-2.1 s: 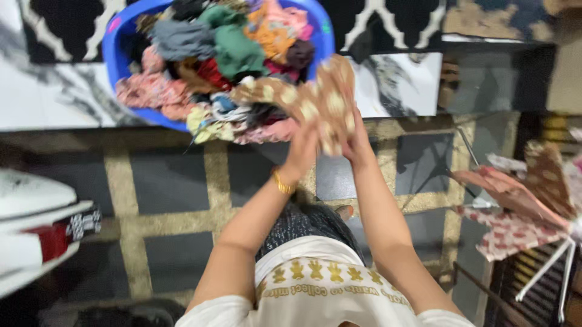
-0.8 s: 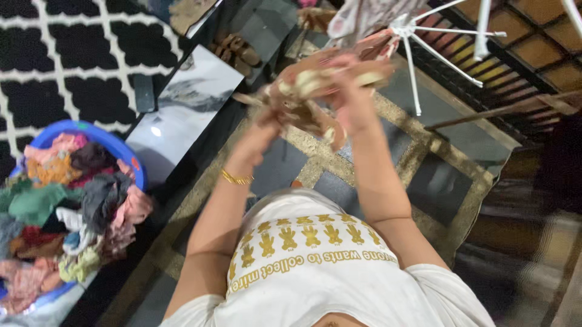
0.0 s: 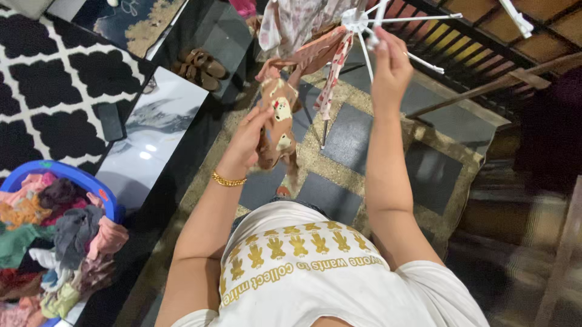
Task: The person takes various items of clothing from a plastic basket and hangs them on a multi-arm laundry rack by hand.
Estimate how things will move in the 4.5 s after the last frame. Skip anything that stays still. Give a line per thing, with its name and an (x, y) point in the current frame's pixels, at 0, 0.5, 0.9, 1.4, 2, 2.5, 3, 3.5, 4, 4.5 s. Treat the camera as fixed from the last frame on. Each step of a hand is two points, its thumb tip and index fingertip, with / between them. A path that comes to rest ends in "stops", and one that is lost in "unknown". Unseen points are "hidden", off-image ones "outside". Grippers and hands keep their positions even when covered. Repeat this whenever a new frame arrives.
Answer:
brown bear-print garment: (277, 125) (250, 102) (260, 110) (300, 111) (328, 39) (358, 2) outside (338, 3) (318, 18) (316, 81)
left hand: (269, 108)/(268, 104) (231, 81)/(240, 63) (232, 86)/(244, 64) (241, 123)/(250, 120) (308, 100)/(309, 104) (340, 40)/(345, 54) (325, 65)/(327, 64) (332, 41)/(323, 25) (292, 85)/(286, 76) (128, 204)/(124, 200)
right hand: (386, 42)/(384, 26) (315, 99)/(314, 100) (309, 122)/(293, 116) (343, 66)/(339, 64) outside unknown

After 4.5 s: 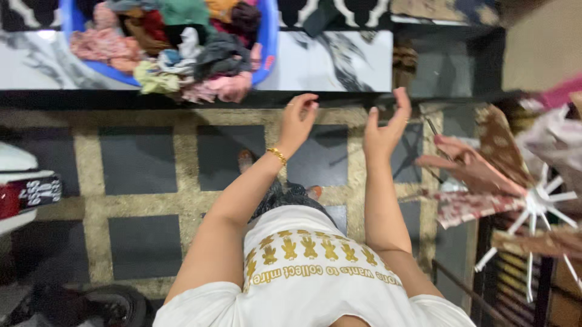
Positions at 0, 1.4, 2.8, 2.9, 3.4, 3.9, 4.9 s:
pink floral garment: (105, 47) outside (434, 204) (433, 208) (434, 238) (420, 191) (427, 189)
left hand: (316, 105)/(315, 98) outside (390, 163)/(386, 157) (390, 165)/(385, 160) (408, 218)/(405, 215) (388, 164)/(383, 162) (378, 181)/(375, 179)
right hand: (378, 109)/(406, 91) (276, 76)/(276, 66) (469, 218)/(465, 211) (470, 223)/(466, 217) (460, 239)/(468, 241) (441, 199)/(440, 200) (457, 188)/(458, 186)

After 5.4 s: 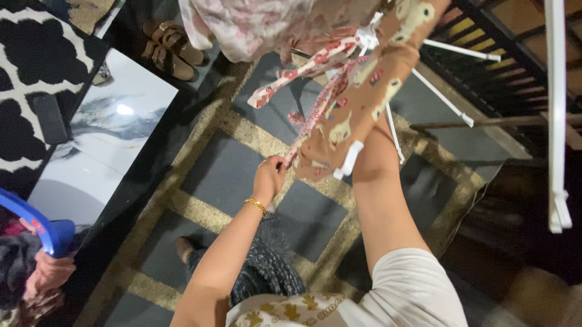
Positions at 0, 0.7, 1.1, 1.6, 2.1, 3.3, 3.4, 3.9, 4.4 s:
pink floral garment: (316, 111) (328, 109) (355, 108) stops
left hand: (286, 163)/(283, 163) (256, 172)/(256, 167) (147, 234)/(143, 230) (88, 282)/(86, 281) (31, 265)/(12, 274) (120, 320)/(141, 308) (93, 307)/(116, 288) outside/(33, 268) (19, 287)/(102, 255)
right hand: (357, 60)/(359, 55) (339, 88)/(342, 82) (227, 154)/(224, 146) (141, 205)/(134, 201) (158, 207)/(154, 204) (121, 227)/(109, 217) (172, 194)/(160, 182) (298, 197)/(298, 170) (355, 200)/(357, 165)

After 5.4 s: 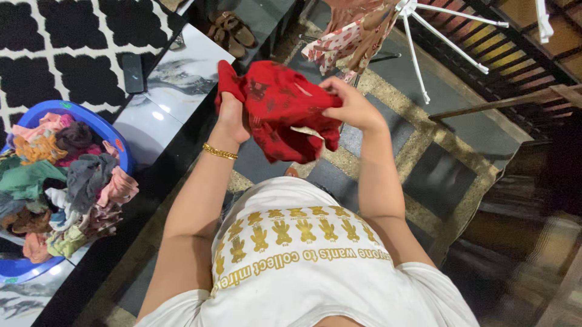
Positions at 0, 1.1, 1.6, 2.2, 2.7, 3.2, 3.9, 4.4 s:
red patterned garment: (286, 109) (377, 115) (420, 77) (318, 51) (299, 81) (280, 94) (303, 92) (381, 3)
white multi-arm laundry rack: (406, 7) (406, 7) (408, 7) (414, 13) (414, 23) stops
left hand: (228, 73)/(274, 74) (301, 93)/(331, 102) (319, 94)/(338, 99) (249, 64)/(257, 62) (222, 81)/(227, 88) (236, 76)/(238, 76) (237, 91)/(238, 96) (317, 76)/(320, 64)
right hand: (323, 112)/(318, 92) (437, 103)/(435, 101) (501, 30)/(500, 33) outside (370, 36)/(382, 26) (330, 104)/(324, 103) (349, 64)/(345, 52) outside

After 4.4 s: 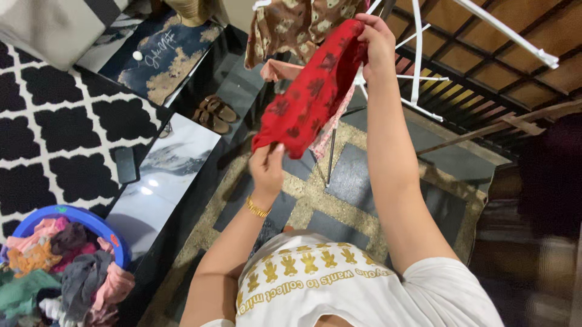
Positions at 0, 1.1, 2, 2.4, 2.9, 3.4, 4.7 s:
red patterned garment: (314, 89) (371, 61) (361, 56) (328, 80) (351, 160) stops
left hand: (277, 147)/(278, 137) (342, 117)/(343, 105) (332, 97)/(328, 97) (279, 147)/(267, 138) (149, 274)/(138, 272) outside (111, 326)/(112, 309)
right hand: (359, 40)/(356, 19) (411, 25)/outside (329, 91)/(361, 60) (301, 112)/(323, 89) (173, 218)/(161, 202) (135, 286)/(125, 281) (179, 254)/(158, 250)

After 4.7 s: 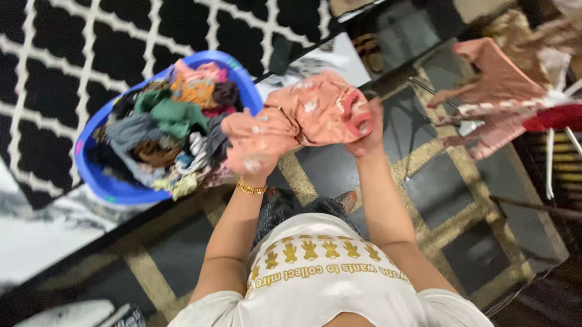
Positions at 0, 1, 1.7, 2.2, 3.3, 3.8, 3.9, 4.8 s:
peach garment with white print: (300, 118) outside outside outside (522, 231) (577, 219) outside (565, 176)
white multi-arm laundry rack: (559, 100) (559, 100) (559, 100) (559, 100) (559, 100) (559, 100) (559, 100) outside
left hand: (268, 129)/(269, 117) (547, 156)/(568, 120) (477, 140)/(484, 114) (493, 215)/(492, 203) (456, 189)/(455, 192) (461, 167)/(461, 170) (460, 166)/(462, 165) (398, 150)/(393, 141)
right hand: (371, 100)/(341, 88) (524, 194)/(535, 171) (536, 210)/(521, 211) outside (507, 227)/(496, 218) (568, 216)/(570, 212) outside (563, 115)/(576, 113)

